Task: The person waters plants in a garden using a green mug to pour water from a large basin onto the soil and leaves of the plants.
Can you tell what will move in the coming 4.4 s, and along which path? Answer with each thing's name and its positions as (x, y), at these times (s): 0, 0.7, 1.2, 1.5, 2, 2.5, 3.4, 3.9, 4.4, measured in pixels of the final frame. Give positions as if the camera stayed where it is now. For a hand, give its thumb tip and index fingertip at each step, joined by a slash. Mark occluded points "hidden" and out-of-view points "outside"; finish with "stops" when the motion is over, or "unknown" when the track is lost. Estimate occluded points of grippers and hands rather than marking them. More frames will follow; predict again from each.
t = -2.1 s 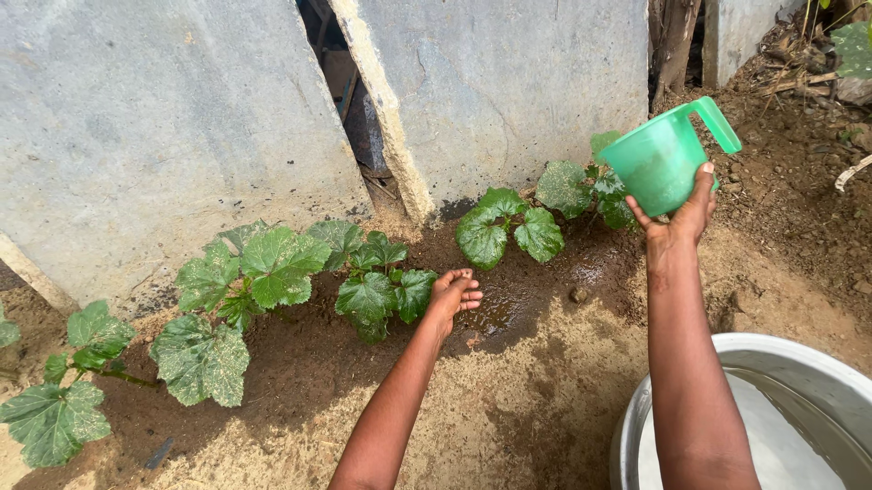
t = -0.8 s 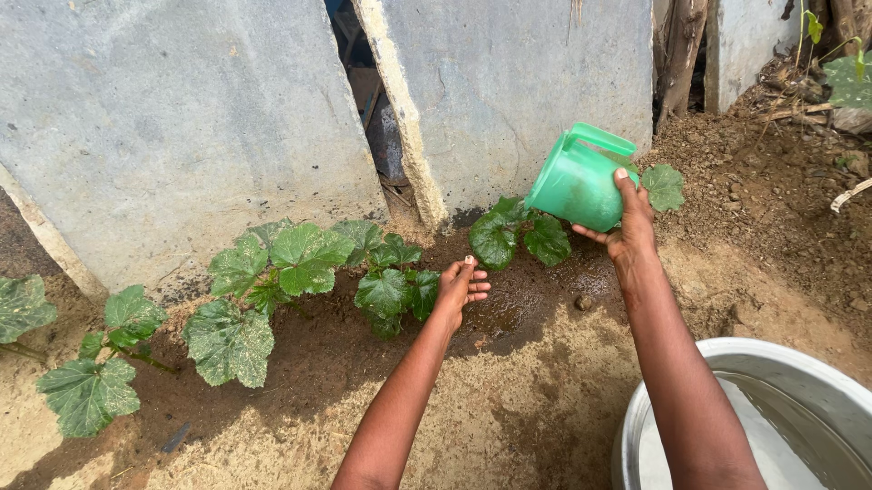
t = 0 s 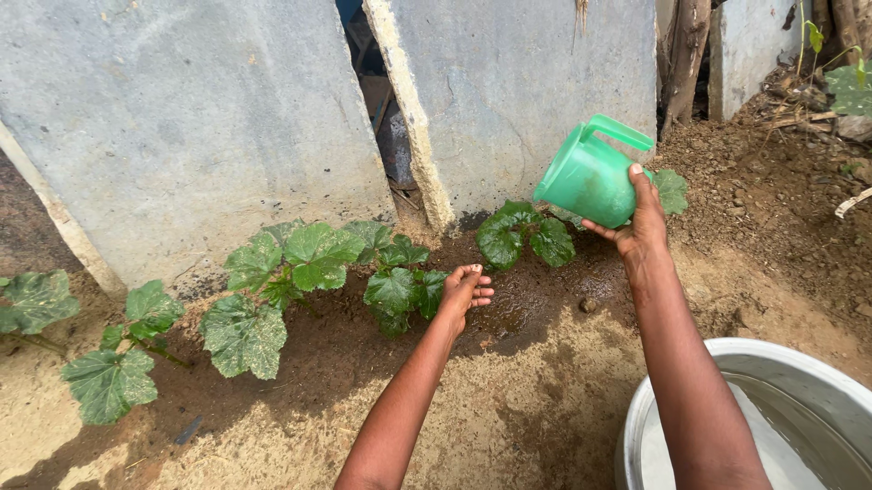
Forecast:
green plastic mug: (593, 177) (589, 178) (590, 176) (588, 175) (584, 176) (590, 167) (671, 167) (677, 176) (681, 175)
left hand: (477, 270)/(480, 270) (481, 290)/(481, 283) (480, 297)/(480, 288) (473, 303)/(471, 294) (466, 310)/(462, 300) (463, 315)/(462, 307) (484, 318)/(486, 310) (487, 321)/(488, 314) (487, 324)/(487, 317)
right hand: (631, 168)/(636, 172) (627, 169)/(635, 172) (629, 166)/(637, 170) (627, 165)/(636, 166) (619, 165)/(629, 167) (630, 158)/(634, 162) (723, 160)/(723, 171) (721, 171)/(743, 190) (714, 171)/(750, 193)

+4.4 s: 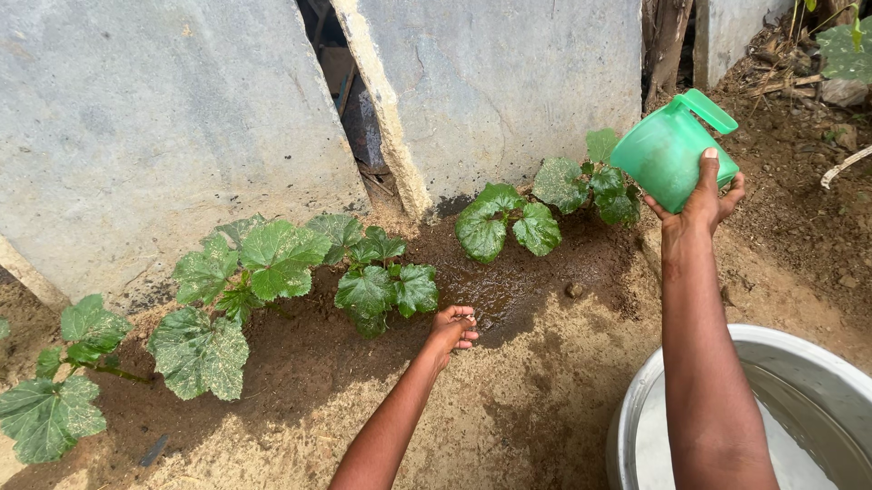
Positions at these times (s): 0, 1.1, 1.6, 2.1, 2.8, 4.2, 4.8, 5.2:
green plastic mug: (672, 157) (641, 152) (581, 166) (554, 174) (547, 172) (581, 176) (575, 181) (553, 184)
left hand: (470, 319)/(471, 312) (482, 262)/(473, 257) (474, 257)/(461, 245) (470, 254)/(465, 239) (462, 256)/(454, 239) (480, 257)/(468, 239) (488, 251)/(473, 230) (491, 237)/(477, 211)
right hand: (708, 153)/(744, 175) (690, 150)/(693, 161) (619, 156)/(631, 159) (589, 164)/(608, 163) (581, 159)/(605, 155) (619, 166)/(644, 161) (614, 171)/(636, 163) (589, 172)/(621, 161)

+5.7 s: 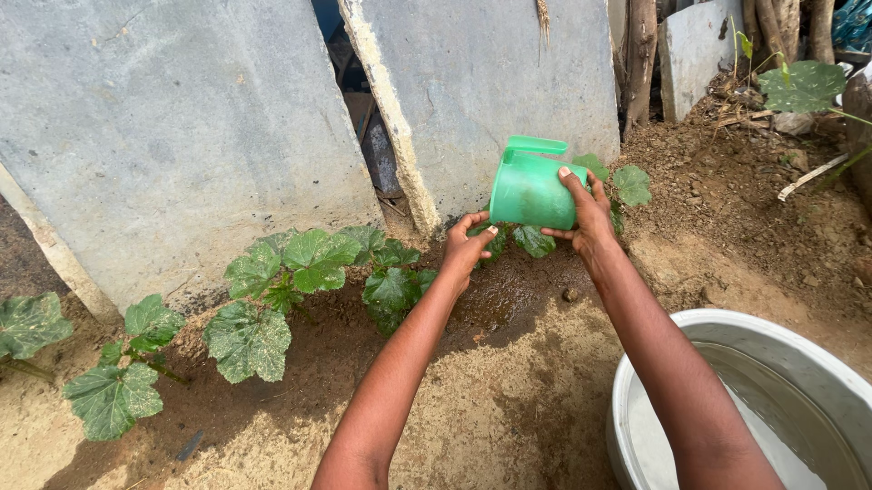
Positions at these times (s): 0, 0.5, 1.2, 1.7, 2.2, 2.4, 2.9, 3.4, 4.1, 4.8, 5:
green plastic mug: (535, 189) (565, 193) (635, 216) (707, 241) (763, 283) (784, 303) (782, 356) (753, 405) (733, 416) (723, 408) (731, 405)
left hand: (493, 231)/(487, 215) (520, 231)/(516, 214) (587, 245)/(582, 226) (639, 269)/(642, 254) (701, 303)/(704, 294) (726, 318)/(721, 313) (723, 362)/(717, 352) (699, 403)/(696, 393) (679, 413)/(676, 397) (670, 407)/(670, 391) (678, 404)/(681, 388)
right hand: (563, 176)/(591, 171) (595, 180)/(623, 175) (676, 205)/(692, 206) (759, 234)/(762, 234) (824, 278)/(824, 279) (842, 300)/(833, 299) (821, 362)/outside (768, 367)/(783, 383) (743, 371)/(743, 388) (732, 365)/(733, 383) (748, 367)/(740, 375)

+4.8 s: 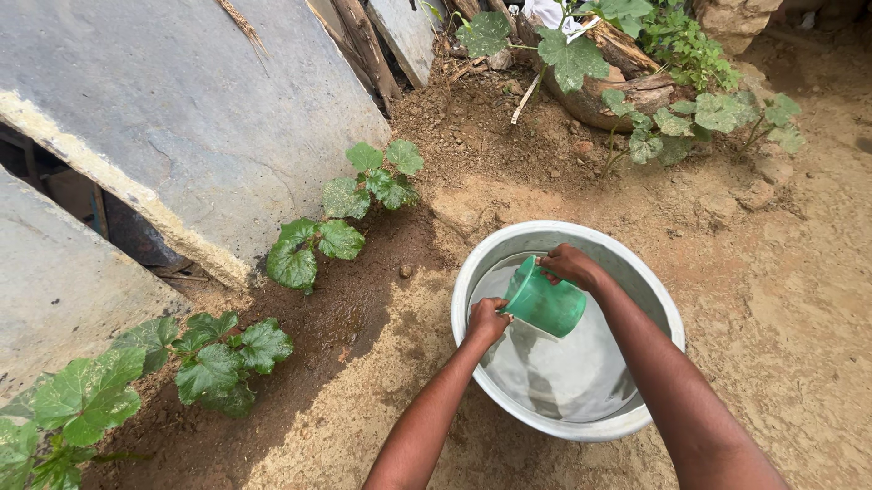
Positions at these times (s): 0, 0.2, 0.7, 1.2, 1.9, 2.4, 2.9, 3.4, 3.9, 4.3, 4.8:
green plastic mug: (545, 297) (547, 292) (529, 270) (455, 245) (311, 249) (262, 251) (213, 255) (194, 266) (209, 262) (204, 264) (201, 271)
left hand: (512, 318)/(508, 304) (514, 313)/(511, 299) (506, 297)/(499, 277) (438, 266)/(428, 249) (307, 266)/(295, 261) (245, 268)/(236, 270) (192, 276)/(185, 277) (167, 320)/(134, 294) (89, 401)/(82, 369) (65, 399)/(45, 374) (73, 423)/(51, 398)
right hand: (536, 260)/(544, 273) (544, 256)/(544, 265) (548, 241)/(548, 248) (482, 208)/(480, 215) (378, 190)/(375, 200) (311, 225)/(316, 227) (256, 249)/(242, 252) (227, 263)/(234, 251) (231, 274)/(255, 247) (222, 267)/(254, 251) (217, 270)/(247, 258)

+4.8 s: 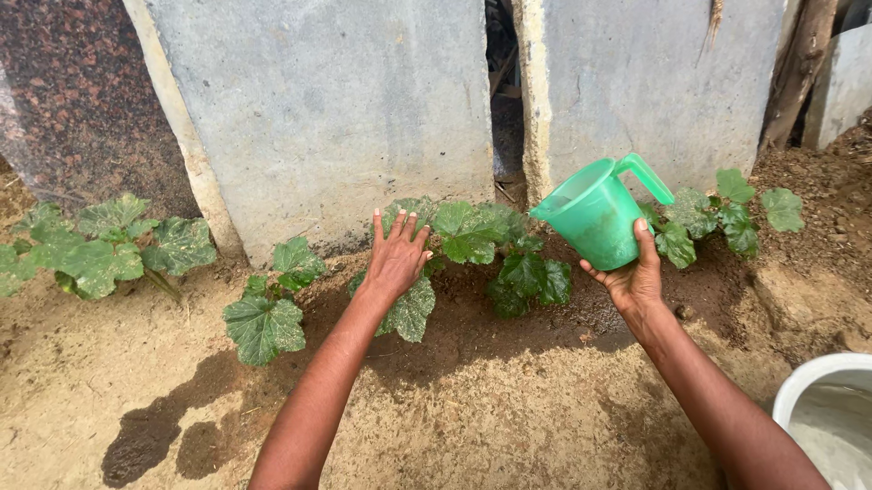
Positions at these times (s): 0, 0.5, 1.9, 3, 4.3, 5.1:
green plastic mug: (595, 214) (607, 202) (598, 207) (594, 202) (540, 198) (511, 202)
left hand: (427, 252)/(424, 226) (435, 252)/(430, 226) (466, 249)/(461, 222) (434, 262)/(441, 221) (408, 271)/(403, 242) (404, 272)/(403, 245)
right hand: (638, 226)/(619, 225) (651, 218)/(633, 214) (641, 219)/(627, 219) (638, 215)/(625, 215) (578, 207)/(562, 208) (547, 208)/(546, 209)

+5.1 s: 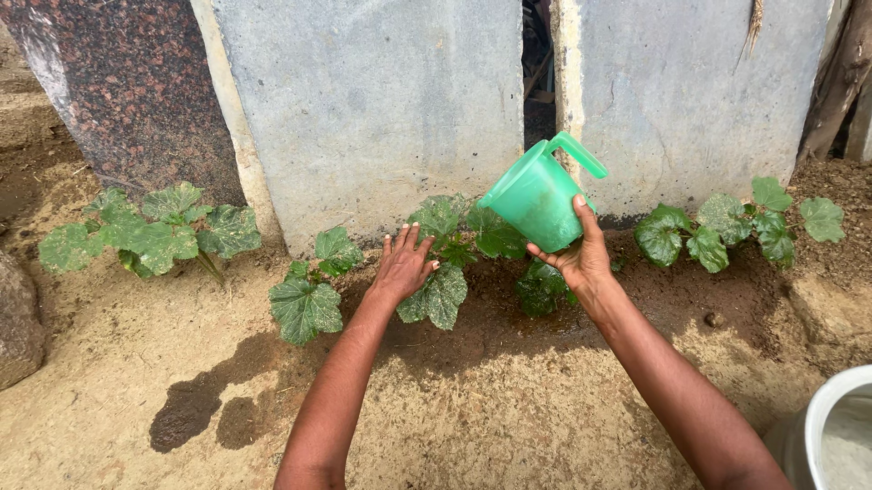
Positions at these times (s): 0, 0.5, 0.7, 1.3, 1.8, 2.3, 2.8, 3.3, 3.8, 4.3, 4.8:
green plastic mug: (540, 197) (529, 198) (526, 196) (519, 195) (519, 195) (518, 196) (519, 195) (517, 195) (510, 194) stops
left hand: (431, 264)/(431, 239) (441, 266)/(439, 241) (417, 261)/(443, 251) (419, 261)/(450, 242) (405, 256)/(434, 234) (404, 261)/(433, 238) (410, 260)/(427, 238) (413, 267)/(418, 240) (405, 275)/(413, 242) (403, 278)/(411, 244) (400, 279)/(405, 243)
right hand: (575, 203)/(573, 206) (565, 204)/(560, 205) (564, 200)/(557, 202) (556, 201)/(551, 202) (553, 200)/(549, 202) (553, 200)/(550, 204) (554, 200)/(555, 201) (551, 199)/(555, 199) (543, 197)/(542, 199) (539, 197)/(542, 199) (536, 200)/(537, 203)

